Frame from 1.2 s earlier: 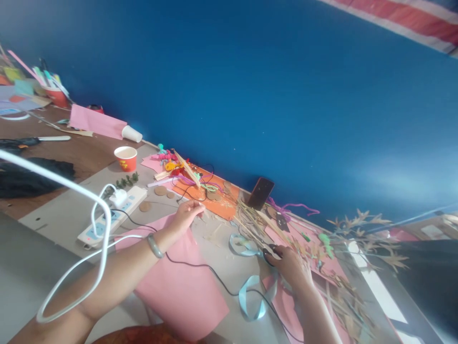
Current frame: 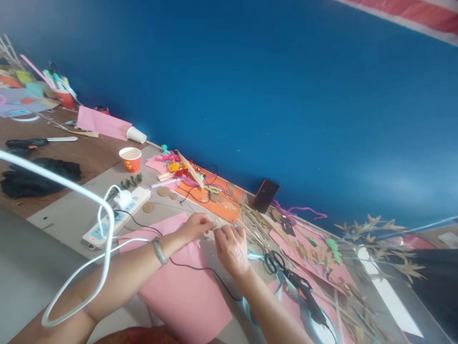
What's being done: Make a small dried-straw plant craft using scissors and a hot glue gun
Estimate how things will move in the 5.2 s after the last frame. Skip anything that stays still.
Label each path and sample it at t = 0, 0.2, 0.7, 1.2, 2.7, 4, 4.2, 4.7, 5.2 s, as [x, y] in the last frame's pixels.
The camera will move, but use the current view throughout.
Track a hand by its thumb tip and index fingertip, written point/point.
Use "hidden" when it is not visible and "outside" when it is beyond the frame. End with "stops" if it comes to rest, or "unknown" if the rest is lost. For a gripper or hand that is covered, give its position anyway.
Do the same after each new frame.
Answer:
small dried-straw leaf sprig: hidden hidden hidden [250, 245] [222, 213] [221, 217] stops
left hand: [216, 223]/[209, 228] [204, 213]/[204, 215] [191, 210]/[192, 213] [193, 209]/[193, 213] [215, 218]/[213, 216] [217, 221]/[211, 227] [216, 223]/[209, 229] [217, 224]/[211, 230] [216, 223]/[212, 227]
right hand: [218, 232]/[217, 237] [227, 232]/[225, 236] [248, 244]/[245, 245] [248, 251]/[247, 255] [218, 216]/[221, 223] [216, 221]/[214, 224] [216, 223]/[215, 226] [216, 222]/[216, 226] [218, 219]/[219, 227]

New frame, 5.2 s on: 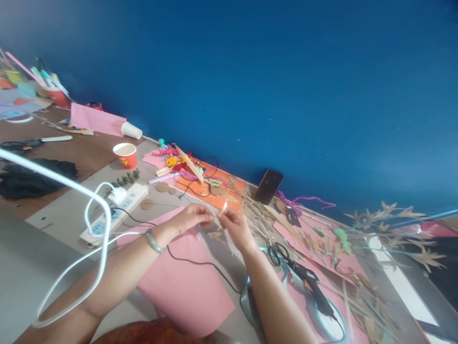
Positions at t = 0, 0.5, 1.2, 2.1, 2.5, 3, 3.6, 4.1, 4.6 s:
small dried-straw leaf sprig: [222, 210] [224, 208] [220, 209] [221, 220] [218, 223] [219, 217] [219, 205] [222, 209] [221, 210]
left hand: [215, 218]/[212, 222] [215, 214]/[212, 216] [215, 216]/[211, 219] [207, 232]/[209, 237] [213, 227]/[212, 229] [216, 220]/[213, 221] [213, 209]/[210, 210] [217, 217]/[214, 221] [215, 216]/[212, 220]
right hand: [217, 213]/[219, 221] [223, 208]/[221, 216] [219, 209]/[215, 219] [226, 226]/[224, 224] [218, 228]/[218, 230] [222, 217]/[225, 222] [233, 205]/[233, 211] [223, 208]/[223, 218] [220, 213]/[222, 214]

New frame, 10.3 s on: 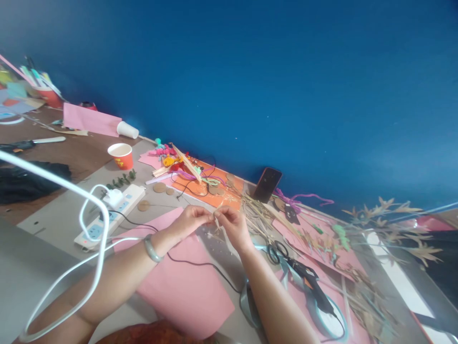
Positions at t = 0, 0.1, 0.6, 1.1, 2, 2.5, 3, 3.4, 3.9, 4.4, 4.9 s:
right hand: [216, 212]/[216, 218] [215, 212]/[216, 217] [215, 212]/[217, 213] [216, 210]/[217, 217] [217, 211]/[219, 216] [218, 211]/[221, 219] [222, 208]/[222, 216] [223, 209]/[227, 212] [219, 215]/[218, 211] stops

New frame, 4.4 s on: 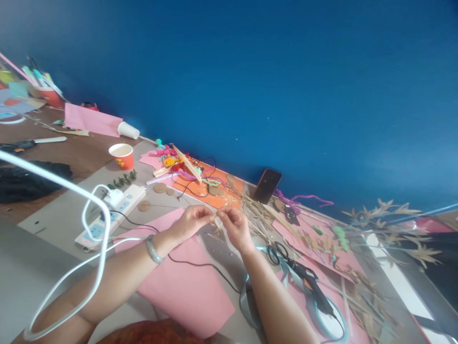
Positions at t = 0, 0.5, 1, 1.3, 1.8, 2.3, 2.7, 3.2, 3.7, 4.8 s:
right hand: [219, 212]/[218, 216] [221, 212]/[221, 213] [217, 213]/[218, 216] [218, 212]/[221, 217] [217, 212]/[220, 218] [221, 211]/[222, 218] [225, 208]/[225, 218] [218, 211]/[220, 218] [217, 212]/[221, 220] [258, 185]/[255, 192]

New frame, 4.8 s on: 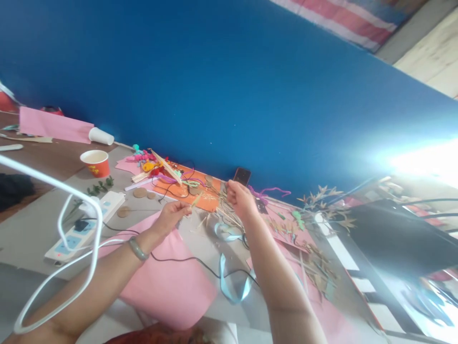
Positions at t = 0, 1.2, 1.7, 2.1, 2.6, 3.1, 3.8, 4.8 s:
black hot glue gun: hidden [292, 251] [282, 242] [255, 243] [231, 230] [225, 232] stops
small dried-straw leaf sprig: [195, 202] [197, 202] [200, 203] [204, 209] [205, 215] stops
left hand: [192, 209]/[190, 210] [193, 209]/[191, 211] [195, 213]/[193, 215] [196, 216]/[194, 219] [200, 220]/[197, 223] stops
right hand: [229, 180]/[228, 187] [296, 261]/[297, 268] [278, 257]/[281, 255] [243, 251]/[242, 254] [221, 239]/[224, 250] [217, 240]/[224, 259] [215, 242]/[227, 268] [214, 243]/[224, 265]

